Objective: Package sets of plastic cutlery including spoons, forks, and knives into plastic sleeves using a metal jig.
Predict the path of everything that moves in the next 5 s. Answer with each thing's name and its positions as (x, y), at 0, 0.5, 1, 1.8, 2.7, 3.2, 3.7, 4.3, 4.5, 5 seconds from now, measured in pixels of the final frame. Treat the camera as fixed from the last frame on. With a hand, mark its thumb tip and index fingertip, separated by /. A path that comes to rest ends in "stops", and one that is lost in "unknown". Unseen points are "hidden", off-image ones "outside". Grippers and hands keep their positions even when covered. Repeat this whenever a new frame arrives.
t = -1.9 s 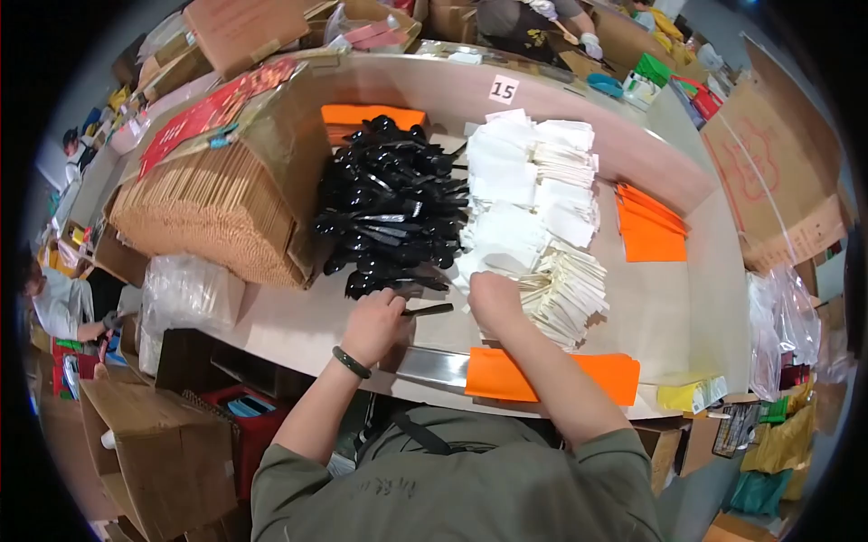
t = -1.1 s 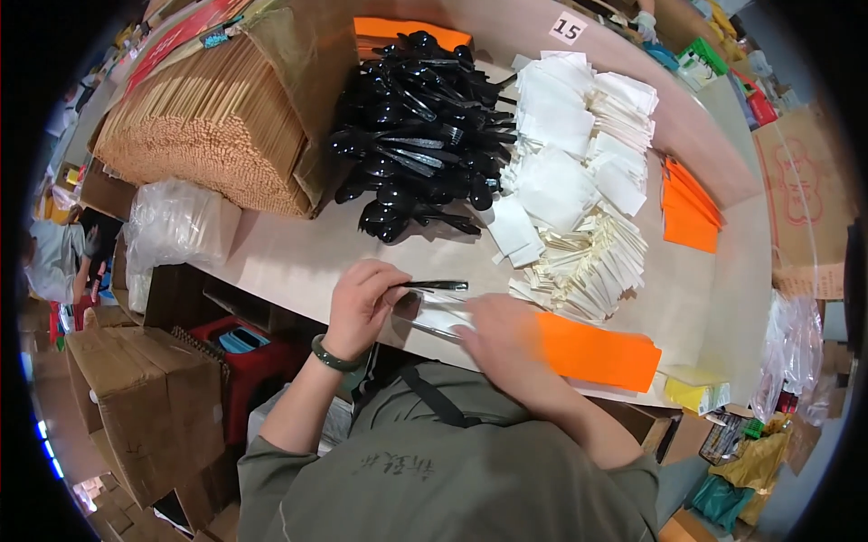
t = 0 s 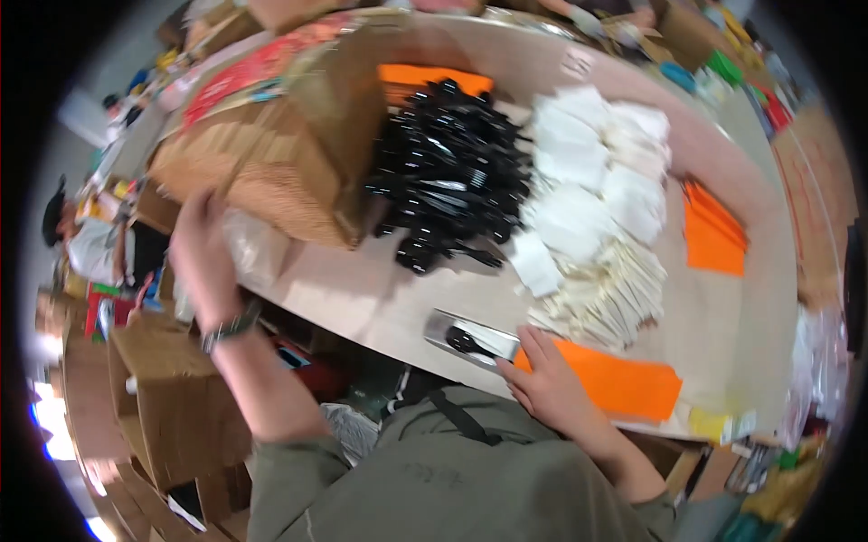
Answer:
metal jig: (468, 339) (468, 339) (468, 339) (594, 405) (466, 353) stops
orange sleeve: (597, 378) (597, 378) (596, 379) (700, 327) stops
black plastic spoon: hidden hidden hidden hidden hidden hidden (443, 245) (464, 334) (462, 341) (458, 361)
pair of wooden chopsticks: (233, 173) (454, 335) hidden hidden hidden hidden hidden hidden hidden hidden
white folded napkin: hidden hidden hidden hidden (532, 269) (524, 261) (462, 353) (478, 356) stops
left hand: (218, 200)/(219, 190) (407, 326)/(405, 318) (513, 360)/(512, 335) (519, 429)/(549, 400) (448, 346)/(448, 311) (436, 260)/(444, 246) (438, 249)/(435, 242) (447, 337)/(448, 328) (473, 369)/(477, 359) (292, 132)/(290, 137)
right hand: (511, 386)/(501, 363) (510, 382)/(494, 361) (509, 379)/(511, 356) (537, 399)/(548, 372) (585, 258)/(584, 252) (533, 272)/(538, 271) (496, 364)/(502, 360) (528, 378)/(532, 356) (511, 392)/(500, 372) (508, 382)/(498, 360)

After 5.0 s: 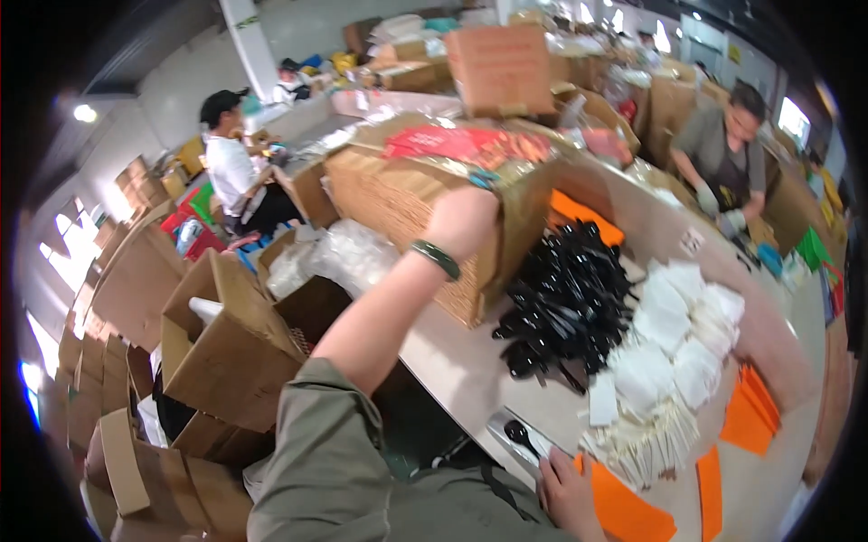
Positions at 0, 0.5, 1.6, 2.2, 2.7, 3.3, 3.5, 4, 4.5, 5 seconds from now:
metal jig: (518, 436) (518, 436) (518, 436) (587, 460) (556, 452) (520, 446) stops
orange sleeve: (624, 504) (624, 504) (611, 510) (704, 498) stops
black plastic spoon: hidden hidden hidden hidden hidden hidden hidden (575, 382) (542, 408) (523, 446)
white folded napkin: hidden hidden (603, 400) (603, 400) (603, 400) (603, 400) (597, 398) (530, 437) (522, 450) (537, 449)
left hand: (485, 215)/(480, 218) (440, 226)/(448, 206) (559, 470)/(566, 449) (524, 491)/(545, 468) (509, 459)/(526, 434) (504, 409)/(519, 395) (527, 369)/(543, 361) (558, 382)/(562, 373) (526, 414)/(530, 404) (514, 341)/(515, 338)
right hand: (538, 485)/(541, 464) (551, 498)/(552, 478) (547, 483)/(565, 464) (587, 523)/(609, 505) (572, 478)/(581, 491) (651, 399)/(659, 394) (596, 426)/(602, 425) (549, 456)/(551, 453) (527, 466)/(540, 456) (539, 483)/(540, 460)

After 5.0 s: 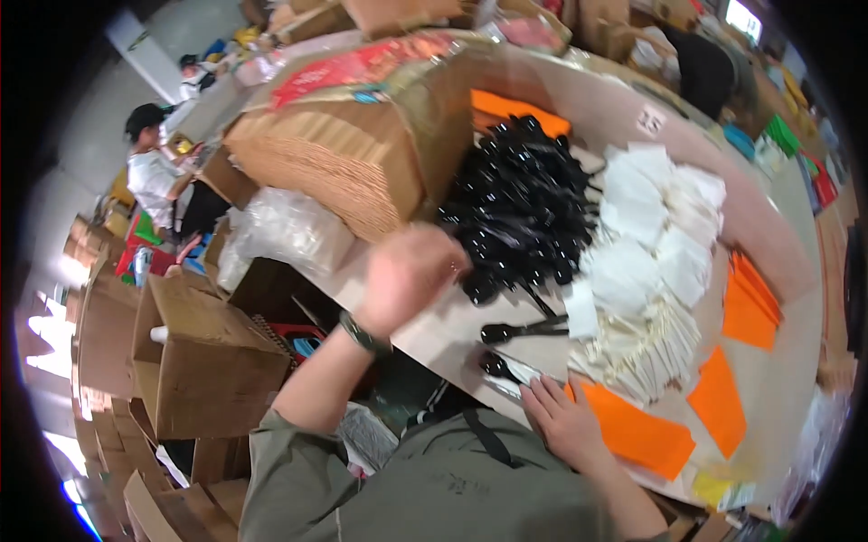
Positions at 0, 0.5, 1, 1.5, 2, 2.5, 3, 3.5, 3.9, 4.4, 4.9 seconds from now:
metal jig: (505, 375) (505, 375) (505, 375) (505, 375) (535, 396) (607, 413) (519, 397) (518, 380) stops
orange sleeve: (631, 428) (631, 428) (631, 428) (613, 426) (651, 421) (720, 399) stops
orange sleeve: hidden hidden hidden hidden hidden (656, 440) (640, 429) (627, 423) stops
black plastic spoon: (523, 328) (523, 328) (523, 328) (523, 328) (523, 328) (523, 328) (523, 328) (523, 328) (526, 323) (499, 318) (517, 365)
pair of wooden chopsticks: hidden hidden (498, 371) (515, 361) hidden hidden hidden hidden hidden hidden hidden
white folded napkin: hidden hidden hidden hidden hidden hidden (580, 308) (580, 308) (580, 302) (497, 378) (524, 377)
left hand: (457, 269)/(456, 266) (384, 146)/(384, 142) (435, 343)/(439, 339) (502, 363)/(491, 341) (504, 400)/(519, 372) (536, 439)/(556, 414) (480, 400)/(510, 369) (473, 339)/(482, 323) (507, 327)/(509, 321) (481, 328)/(483, 320) (500, 356)/(500, 349)
right hand: (535, 415)/(530, 391) (540, 426)/(536, 406) (551, 422)/(539, 402) (538, 421)/(551, 396) (572, 416)/(578, 413) (567, 425)/(588, 397) (552, 403)/(560, 402) (629, 313)/(633, 311) (581, 327)/(585, 328) (513, 391)/(518, 388) (535, 413)/(529, 395)

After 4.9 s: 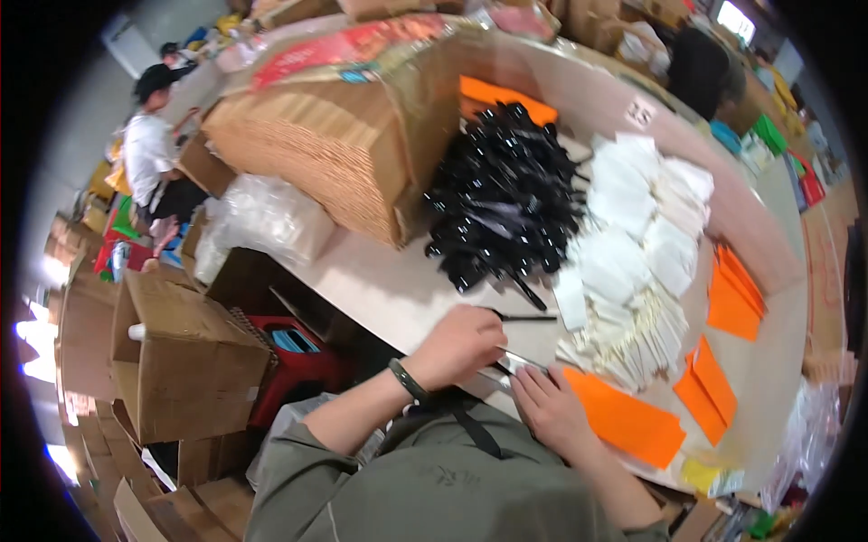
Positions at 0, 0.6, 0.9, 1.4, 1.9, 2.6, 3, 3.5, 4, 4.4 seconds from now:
metal jig: (509, 369) (509, 369) (509, 369) (509, 369) (509, 369) (576, 372) (509, 388) (499, 369) stops
orange sleeve: (621, 416) (621, 416) (621, 416) (609, 416) (610, 418) (706, 391) stops
orange sleeve: hidden hidden hidden hidden hidden (637, 430) (624, 423) (614, 419) stops
black plastic spoon: (507, 354) (505, 374) (505, 374) (507, 372) hidden hidden hidden hidden hidden hidden
black plastic spoon: (515, 318) (515, 318) (515, 318) (515, 318) (515, 318) (515, 318) (515, 318) (515, 318) (498, 303) (483, 345)
pair of wooden chopsticks: hidden (358, 105) (388, 262) (506, 351) hidden hidden hidden hidden hidden hidden
white folded napkin: hidden hidden hidden hidden hidden hidden (567, 295) (567, 295) (548, 302) (536, 321)
left hand: (490, 345)/(489, 338) (326, 101)/(330, 85) (334, 292)/(340, 290) (491, 356)/(479, 335) (510, 394)/(527, 349) (512, 404)/(519, 386) (461, 388)/(487, 360) (469, 333)/(476, 315) (481, 309)/(482, 303) (478, 361)/(476, 351)
right hand: (524, 402)/(518, 384) (529, 409)/(526, 387) (531, 415)/(521, 392) (522, 404)/(533, 380) (535, 411)/(540, 391) (565, 404)/(584, 397) (556, 393)/(562, 399) (569, 330)/(573, 333) (561, 329)/(563, 332) (492, 376)/(492, 362)

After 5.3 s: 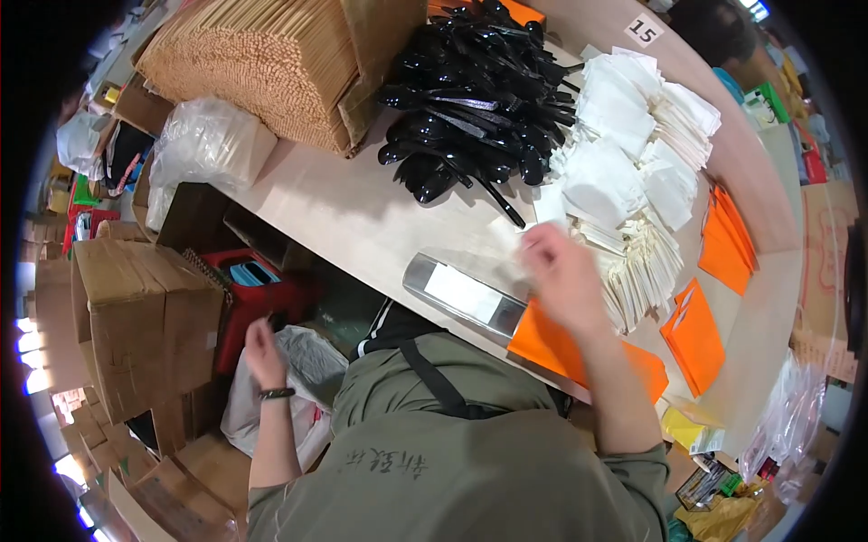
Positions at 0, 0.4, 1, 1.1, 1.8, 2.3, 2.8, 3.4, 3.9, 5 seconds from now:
metal jig: (464, 297) (464, 297) (464, 297) (464, 297) (464, 297) (464, 297) (478, 302) (583, 388) (477, 313) (474, 295)
orange sleeve: (586, 352) (586, 352) (586, 352) (586, 352) (586, 352) (593, 358) (597, 354) (710, 322) stops
orange sleeve: hidden hidden hidden hidden hidden hidden hidden (629, 370) (605, 364) (602, 359)
black plastic spoon: (274, 322) (463, 293) (467, 295) (467, 295) (467, 295) (478, 282) hidden hidden hidden hidden
pair of wooden chopsticks: hidden hidden hidden hidden (451, 300) (488, 266) hidden hidden hidden hidden
left hand: (268, 328)/(269, 325) (442, 285)/(442, 279) (345, 8)/(346, 15) (337, 14)/(337, 22) (366, 267)/(374, 266) (470, 267)/(455, 235) (474, 322)/(499, 270) (507, 377)/(533, 357) (436, 315)/(467, 282) (443, 264)/(465, 231)
right hand: (523, 257)/(526, 253) (511, 322)/(518, 301) (505, 341)/(502, 314) (506, 345)/(503, 319) (518, 351)/(509, 325) (511, 337)/(526, 312) (505, 337)/(506, 311) (536, 358)/(557, 340) (515, 331)/(522, 336) (549, 249)/(548, 252)

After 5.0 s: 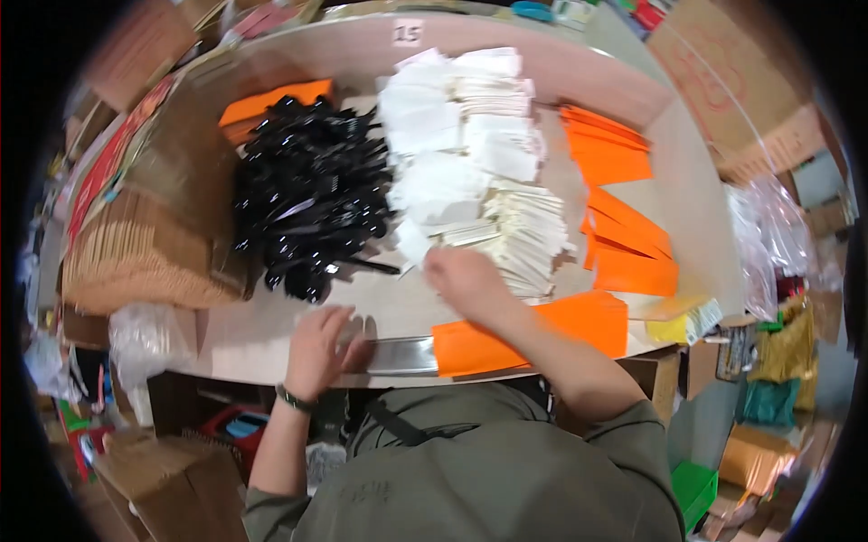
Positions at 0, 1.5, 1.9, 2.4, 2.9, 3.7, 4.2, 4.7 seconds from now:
orange sleeve: (529, 335) (529, 335) (529, 335) (529, 335) (529, 335) (529, 335) (537, 336) (551, 311)
black plastic spoon: hidden (364, 309) (337, 312) (414, 349) (392, 341) (392, 341) (408, 350) hidden
white folded napkin: hidden (438, 219) (385, 351) (412, 330) (412, 330) (412, 330) hidden hidden
white folded napkin: (414, 244) (407, 282) stops
left hand: (357, 344)/(355, 310) (371, 324)/(353, 320) (333, 325)/(333, 325) (401, 345)/(393, 340) (148, 219)/(143, 223) (319, 354)/(321, 354) (407, 344)/(373, 334) (417, 342)/(419, 324)
right hand: (429, 278)/(431, 280) (449, 242)/(457, 237) (393, 352)/(396, 342) (441, 363)/(432, 343) (445, 359)/(424, 342) (454, 363)/(430, 347) (444, 371)/(438, 342) (436, 370)/(441, 351)

